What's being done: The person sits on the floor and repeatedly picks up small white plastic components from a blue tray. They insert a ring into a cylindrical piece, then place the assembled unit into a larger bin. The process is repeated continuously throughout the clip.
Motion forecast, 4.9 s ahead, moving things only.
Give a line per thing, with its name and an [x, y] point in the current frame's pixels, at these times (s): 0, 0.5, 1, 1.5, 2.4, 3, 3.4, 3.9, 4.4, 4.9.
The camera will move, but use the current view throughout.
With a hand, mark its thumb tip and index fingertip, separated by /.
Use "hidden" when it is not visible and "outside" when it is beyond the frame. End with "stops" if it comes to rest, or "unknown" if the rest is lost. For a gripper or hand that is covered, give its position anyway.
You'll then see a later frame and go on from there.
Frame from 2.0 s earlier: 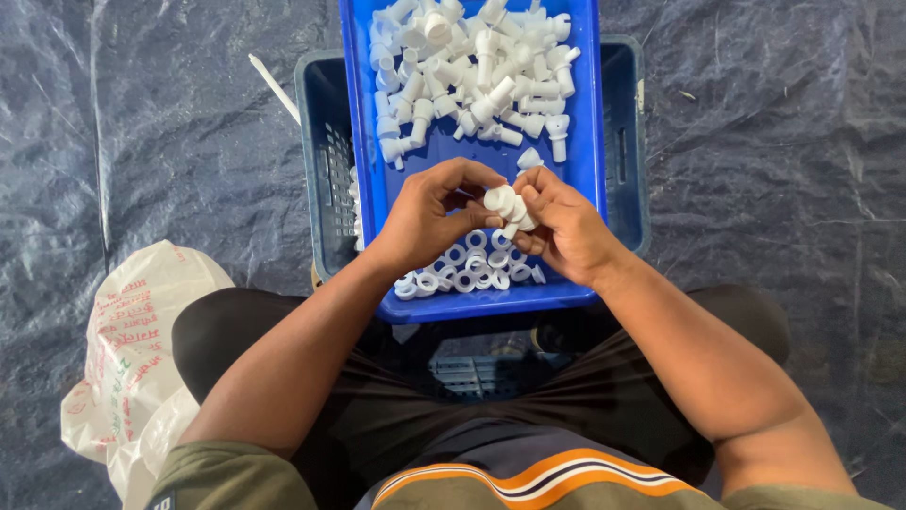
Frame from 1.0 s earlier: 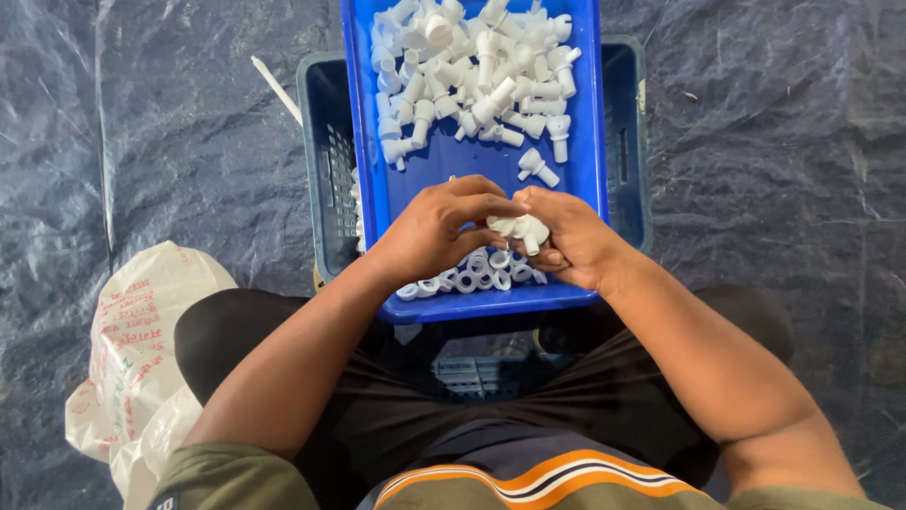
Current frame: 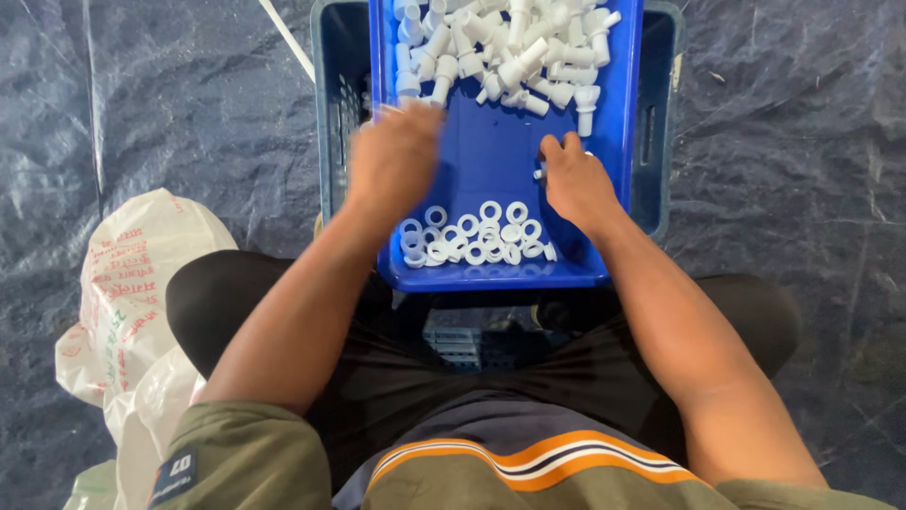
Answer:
white plastic tap body: [542, 171] [539, 171] [541, 157] [546, 160] [541, 169] [557, 174] stops
white plastic ring: hidden hidden [479, 150] [498, 149] [495, 154] [506, 161] stops
left hand: [414, 139]/[423, 129] [450, 208]/[454, 203] [478, 155]/[486, 140] [497, 144]/[504, 132] [498, 141]/[502, 151] [504, 174]/[510, 152] [501, 170]/[511, 152] [499, 124]/[508, 131] [490, 129]/[499, 136] [498, 133]/[498, 145]
right hand: [551, 172]/[546, 149] [525, 179]/[537, 155] [530, 171]/[542, 147] [538, 175]/[536, 146] [527, 188]/[531, 154] [537, 175]/[524, 177] [533, 183]/[524, 175] [532, 176]/[521, 171] [528, 177]/[522, 172] [522, 180]/[529, 165]

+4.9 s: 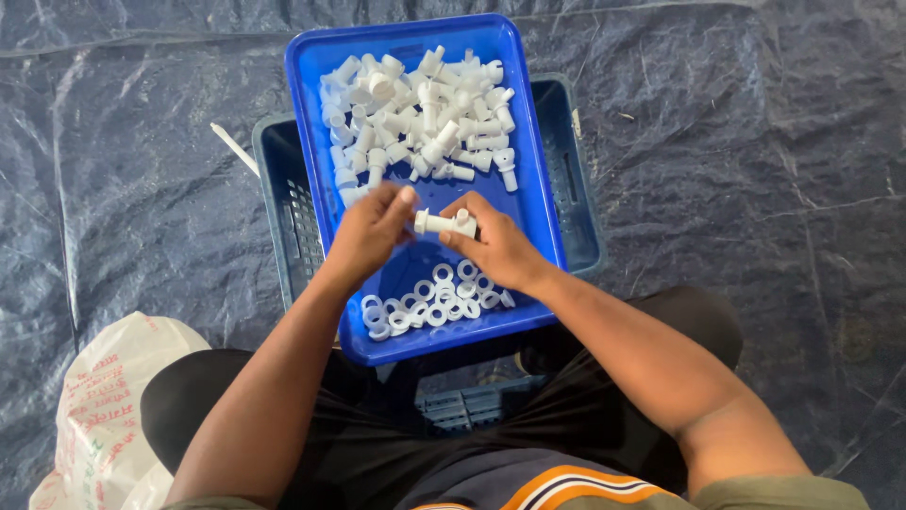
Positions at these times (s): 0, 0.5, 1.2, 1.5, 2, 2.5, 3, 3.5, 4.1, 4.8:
white plastic tap body: [450, 224] [451, 224] [460, 230] [456, 228] [461, 219] [461, 220] [466, 219] [461, 231] [465, 241] [457, 230]
white plastic ring: [422, 221] [425, 221] [440, 221] [429, 227] [437, 219] [437, 221] [442, 221] [436, 231] [456, 234] [435, 220]
left hand: [415, 201]/[419, 210] [428, 211]/[428, 220] [438, 240]/[434, 223] [436, 229]/[437, 219] [433, 228]/[434, 214] [435, 234]/[436, 215] [441, 237]/[436, 215] [440, 229]/[439, 222] [442, 244]/[438, 225] [435, 233]/[434, 199]
right hand: [442, 236]/[446, 221] [441, 234]/[451, 216] [455, 215]/[453, 227] [445, 231]/[457, 217] [457, 219]/[462, 219] [457, 226]/[462, 219] [455, 225]/[462, 220] [449, 242]/[464, 232] [470, 211]/[454, 245] [464, 228]/[460, 222]

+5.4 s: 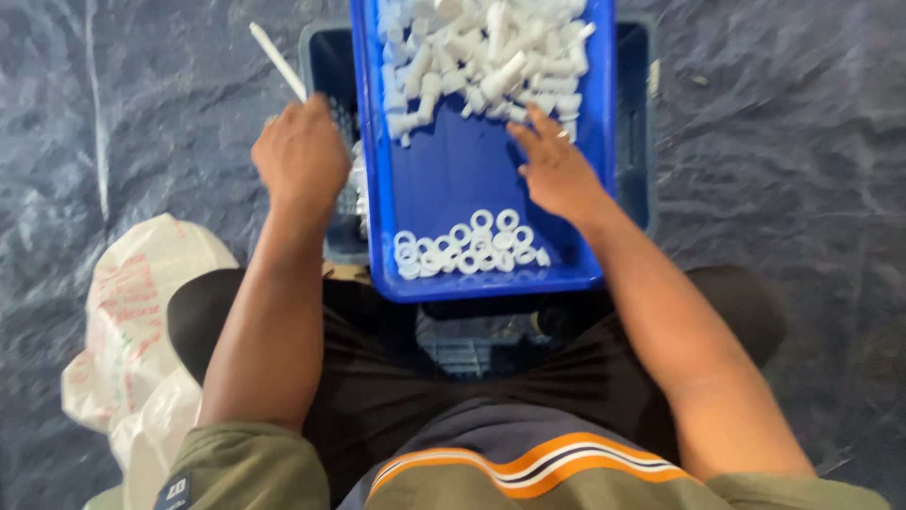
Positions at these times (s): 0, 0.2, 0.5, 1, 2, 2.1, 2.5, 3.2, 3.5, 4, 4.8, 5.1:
white plastic tap body: [508, 111] [508, 111] [504, 157] [504, 158] [502, 160] [505, 161] [506, 167] [528, 167] [515, 159] [510, 164] [509, 188] [517, 165]
white plastic ring: hidden hidden hidden [465, 194] [467, 157] [468, 158] [469, 162] [499, 155] [489, 147] [485, 153] [495, 176] [482, 151]
left hand: [319, 132]/[323, 130] [415, 176]/[425, 172] [465, 223]/[468, 215] [470, 205]/[450, 197] [470, 174]/[481, 136] [470, 167]/[476, 133] [468, 156]/[484, 153] [478, 153]/[491, 140] [489, 127]/[487, 140] [481, 126]/[478, 125] [497, 164]/[496, 160] [491, 154]/[486, 118]
right hand: [523, 171]/[513, 126] [524, 176]/[508, 134] [515, 190]/[512, 187] [514, 176]/[507, 164] [499, 174]/[511, 147] [497, 175]/[511, 148] [502, 182]/[520, 149] [512, 169]/[507, 170] [514, 164]/[510, 158] [507, 168]/[507, 161] [500, 191]/[512, 164] [510, 155]/[515, 142]

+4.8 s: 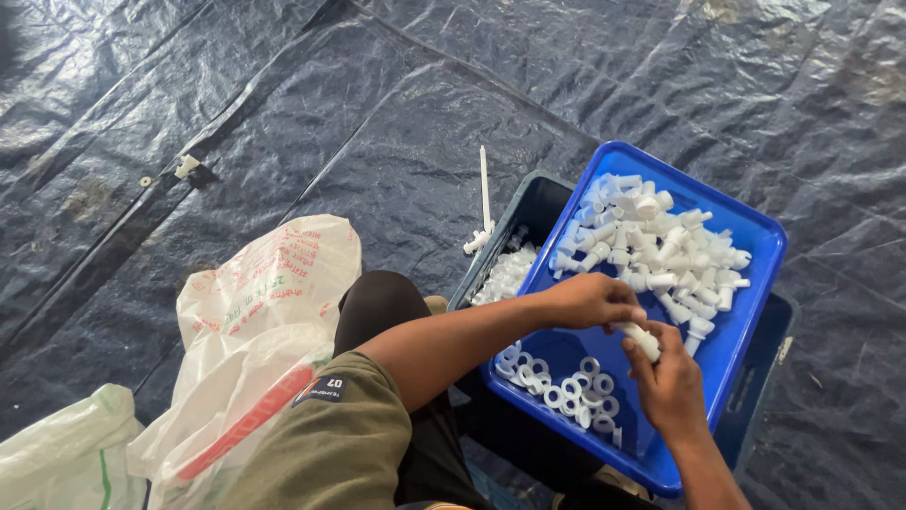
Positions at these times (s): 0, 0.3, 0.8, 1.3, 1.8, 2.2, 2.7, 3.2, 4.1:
white plastic tap body: [641, 340] [664, 325] [655, 332] [646, 339] [592, 327] [675, 356] [661, 321] stops
white plastic ring: [628, 327] [644, 303] [637, 312] [633, 316] [574, 310] [670, 333] [648, 299] [646, 296] [645, 304]
left hand: [638, 319]/[633, 317] [652, 308]/[657, 284] [641, 324]/[647, 303] [635, 335]/[644, 313] [581, 320]/[581, 303] [667, 340]/[667, 322] [646, 306]/[643, 294] [651, 287]/[640, 295] [646, 310]/[659, 299]
right hand: [629, 339]/[642, 326] [654, 318]/[653, 313] [656, 328]/[643, 331] [659, 329]/[638, 338] [733, 402]/[799, 352] [745, 502]/[732, 371] [652, 360]/[720, 309] [652, 335]/[680, 313] [695, 324]/[675, 318]

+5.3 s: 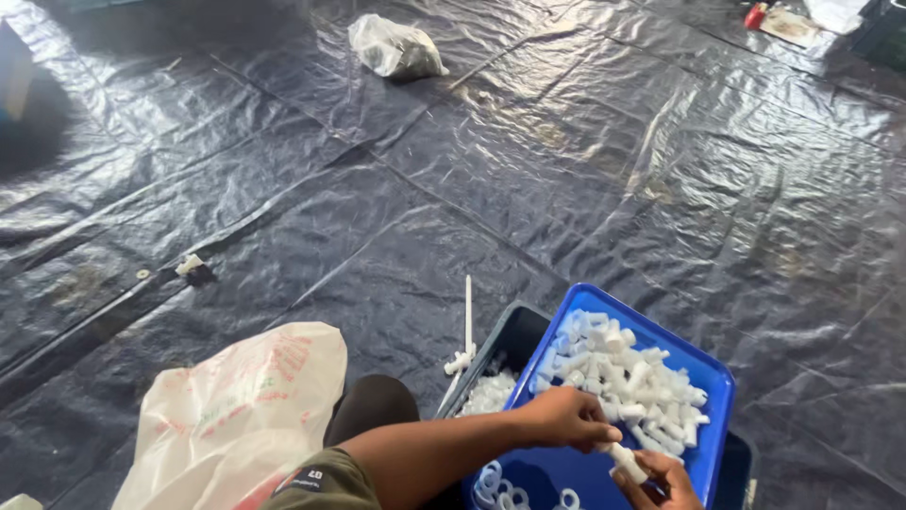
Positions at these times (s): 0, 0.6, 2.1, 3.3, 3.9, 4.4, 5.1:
white plastic ring: [613, 446] [614, 434] [600, 429] [616, 433] [616, 441] [623, 454] hidden
left hand: [621, 429]/[604, 426] [610, 429]/[605, 422] [605, 438]/[612, 418] [614, 454]/[624, 425] [608, 456]/[623, 435] [614, 444]/[610, 431] [487, 360]/[487, 360]
right hand: [619, 462]/[640, 445] [621, 461]/[632, 445] [610, 464]/[616, 438] [629, 469]/[638, 451] [644, 456]/[629, 449] [626, 468]/[633, 449] [593, 472]/[609, 448]

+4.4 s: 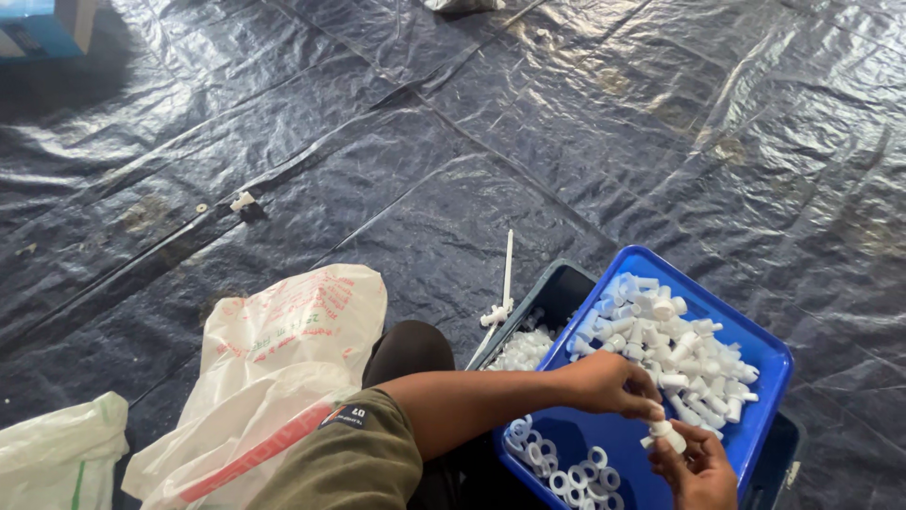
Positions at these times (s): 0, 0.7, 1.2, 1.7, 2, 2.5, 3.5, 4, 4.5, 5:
white plastic tap body: hidden [698, 433] [698, 433] [701, 421] [686, 427] [699, 422] [644, 418] [646, 418] [659, 413] [651, 426]
left hand: [651, 417]/[647, 405] [521, 327]/[521, 327] [577, 357]/[578, 358] [556, 472]/[567, 468] [548, 449]/[556, 447] [559, 433]/[562, 434] [634, 394]/[625, 391] [633, 408]/[630, 392] [634, 407]/[645, 390] [640, 400]/[629, 402]
right hand: [660, 442]/[670, 425] [625, 444]/[643, 421] [631, 447]/[661, 408] [651, 455]/[661, 416] [659, 456]/[670, 426] [662, 439]/[677, 408] [633, 417]/[645, 403] [636, 416]/[639, 407] [655, 411]/[646, 404] [632, 420]/[648, 404]

